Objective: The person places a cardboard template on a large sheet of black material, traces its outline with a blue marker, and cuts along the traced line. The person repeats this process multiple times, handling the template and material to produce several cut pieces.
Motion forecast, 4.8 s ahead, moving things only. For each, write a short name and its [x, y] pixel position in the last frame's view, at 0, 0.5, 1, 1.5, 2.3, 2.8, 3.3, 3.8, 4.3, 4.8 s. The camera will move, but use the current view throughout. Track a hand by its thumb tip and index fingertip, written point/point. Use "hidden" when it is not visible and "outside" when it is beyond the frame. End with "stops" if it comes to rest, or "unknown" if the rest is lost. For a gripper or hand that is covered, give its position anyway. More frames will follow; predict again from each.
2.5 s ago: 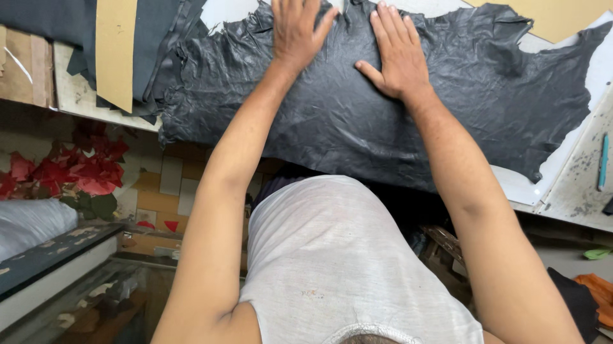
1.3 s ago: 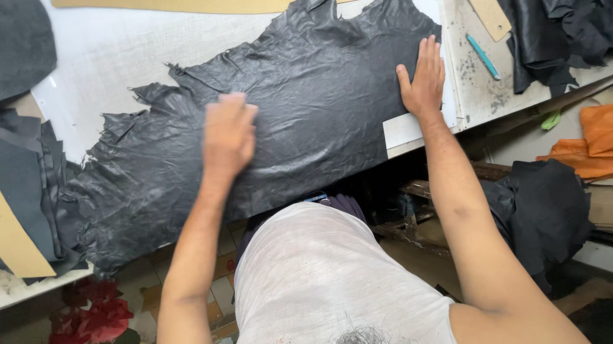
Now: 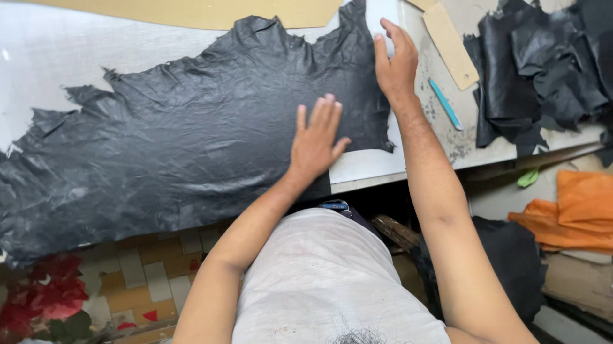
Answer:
large cardboard sleeve template: [211, 11] outside outside [308, 138] [247, 129] [240, 138] [247, 144] [247, 144] [257, 145] [259, 123]
large black leather hide: [196, 143] [196, 143] [196, 143] [196, 143] [196, 143] [194, 210] [181, 219] [171, 225] [176, 220] [176, 220]
left hand: [346, 142]/[334, 102] [159, 164]/[115, 140] [67, 171]/[29, 160] [71, 176]/[23, 167] [110, 162]/[71, 144] [91, 121]/[69, 118] [91, 116]/[68, 113] [54, 145]/[44, 153] [121, 174]/[97, 152] [110, 169]/[74, 141]
right hand: [373, 39]/[380, 19] outside outside [418, 135]/[419, 106] [368, 117]/[390, 87] [172, 192]/[137, 180] [132, 194]/[106, 165] [125, 200]/[96, 170] [159, 179]/[134, 158] [352, 138]/[368, 111]

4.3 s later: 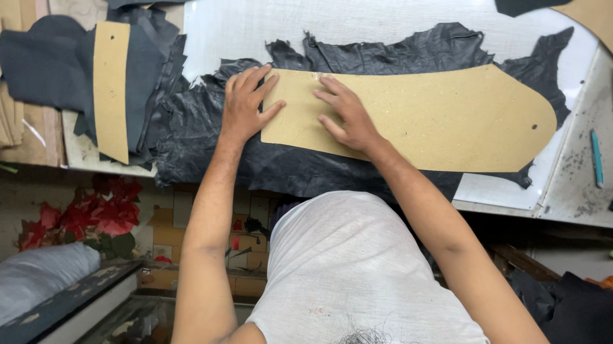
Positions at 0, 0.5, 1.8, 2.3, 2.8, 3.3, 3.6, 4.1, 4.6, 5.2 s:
large cardboard sleeve template: [412, 118] [394, 103] [385, 106] [367, 109] [354, 108] stops
teal cutting knife: [597, 159] [597, 159] [597, 159] [597, 159] [597, 159] [597, 159] [597, 159] [597, 159] [597, 159] [593, 140]
left hand: [283, 104]/[275, 77] [277, 96]/[264, 60] [287, 112]/[270, 71] [283, 111]/[269, 70] [281, 111]/[267, 70] [296, 104]/[282, 59] [458, 139]/[470, 100] [481, 141]/[481, 94] [478, 137]/[477, 89] [424, 132]/[430, 108]
right hand: [322, 118]/[316, 91] [487, 145]/[520, 122] [568, 157]/[580, 152] [544, 147]/[555, 132] [564, 130]/[575, 126] [572, 117]/[581, 117] [514, 70]/[522, 56] [489, 50]/[501, 49] [545, 151]/[559, 139] [593, 150]/[599, 139]

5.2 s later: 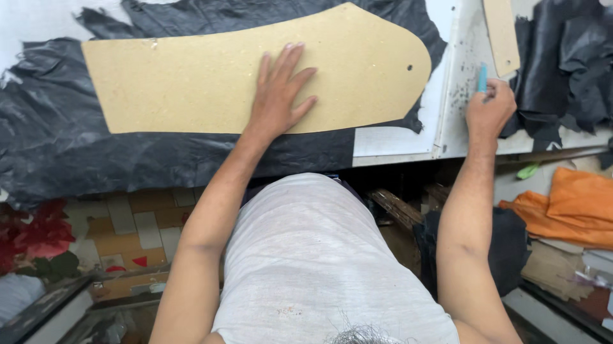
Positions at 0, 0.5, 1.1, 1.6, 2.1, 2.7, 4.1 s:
large cardboard sleeve template: [257, 81] [283, 86] [237, 110] stops
teal cutting knife: [483, 81] [436, 84] [331, 36] [123, 128] [111, 62] [119, 68] hidden
left hand: [312, 101]/[310, 73] [153, 153]/[127, 135] [153, 155]/[130, 142] [171, 164]/[146, 151] [182, 164]/[146, 149] [187, 154]/[117, 108] [165, 153]/[90, 86]
right hand: [486, 91]/[489, 79] [409, 88]/[427, 68] [309, 45]/[304, 19] [97, 143]/[75, 147] [109, 98]/[84, 117] [99, 78]/[80, 68] [149, 72]/[123, 64]

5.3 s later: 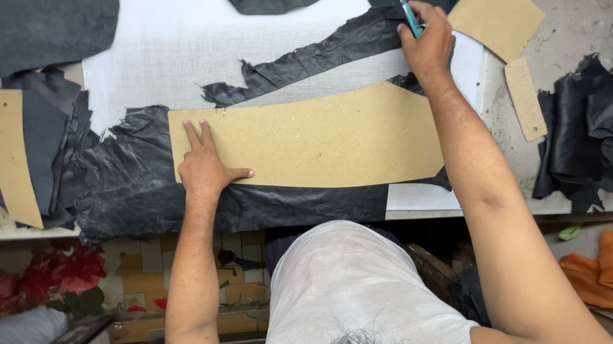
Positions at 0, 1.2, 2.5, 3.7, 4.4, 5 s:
teal cutting knife: [410, 17] hidden [445, 207] [438, 93] [421, 85] [417, 145]
long ragged black leather strip: [316, 57] hidden [313, 74] stops
left hand: [254, 178]/[199, 120] [238, 142]/[262, 111] [416, 189]/[432, 170] [424, 195]/[435, 161] [426, 196]/[432, 151] [430, 190]/[432, 158]
right hand: [398, 29]/[408, 6] [258, 187]/[242, 175] [442, 211]/[455, 199] [429, 114]/[443, 102] [419, 98]/[429, 82] [435, 122]/[427, 116]

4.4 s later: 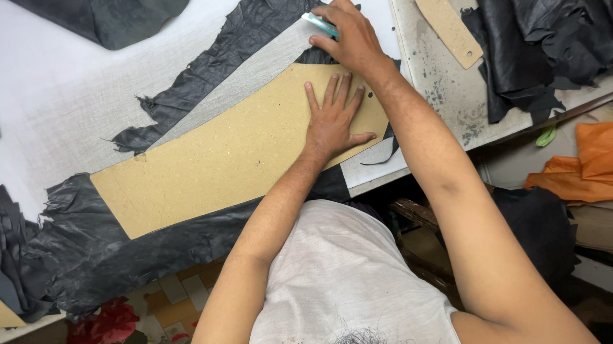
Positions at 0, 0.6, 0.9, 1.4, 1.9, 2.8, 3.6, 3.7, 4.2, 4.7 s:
large cardboard sleeve template: [239, 155] [239, 155] [239, 155] [239, 155] [239, 155] [239, 155] [239, 155] [239, 155] [259, 187] [231, 204]
teal cutting knife: [322, 25] [346, 88] [356, 116] [372, 158] [411, 191] [402, 67] [430, 56] stops
long ragged black leather strip: [211, 67] [211, 67] [211, 67] [211, 67] [211, 67] [211, 67] [442, 108] [522, 58] [463, 61] [463, 61]
curved black leather offcut: hidden hidden [354, 60] [354, 60] [368, 54] hidden hidden hidden hidden hidden
left hand: [373, 138]/[359, 90] [373, 131]/[362, 98] [374, 138]/[368, 105] [377, 147]/[371, 114] [362, 57]/[353, 51] [135, 210]/[92, 211] [329, 197]/[330, 160] [286, 180]/[274, 150] [177, 225]/[133, 231] [81, 240]/[82, 238]
right hand: [313, 42]/[315, 20] [344, 59]/[333, 57] [397, 95]/[393, 91] [381, 168]/[388, 156] [410, 191]/[420, 181] [382, 93]/[387, 68] [459, 78]/[457, 72] [560, 40]/[563, 44] [367, 130]/[381, 102] [367, 140]/[390, 111]

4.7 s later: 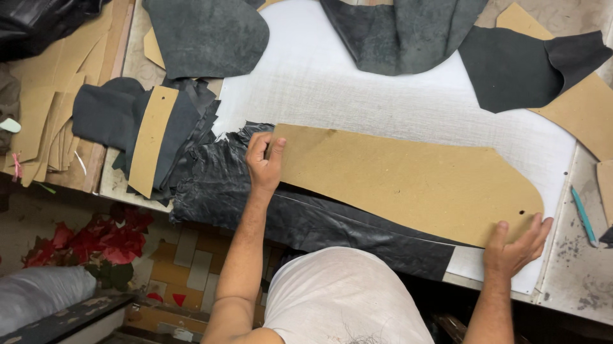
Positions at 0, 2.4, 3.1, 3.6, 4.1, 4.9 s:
black leather sleeve panel: hidden [395, 181] [300, 161] [367, 169] [414, 170] [414, 170]
black leather sleeve panel with gray suede back: [402, 33] [197, 143] [415, 185] [584, 266] [375, 207] [370, 160]
left hand: [283, 136]/[277, 137] [242, 83]/[233, 72] [292, 141]/[277, 132] [271, 117]/[257, 110] [365, 207]/[370, 191] [269, 151]/[267, 142]
right hand: [501, 222]/[539, 213] [463, 163]/[492, 141] [500, 207]/[519, 194] outside [375, 241]/[370, 204] [485, 206]/[490, 219]

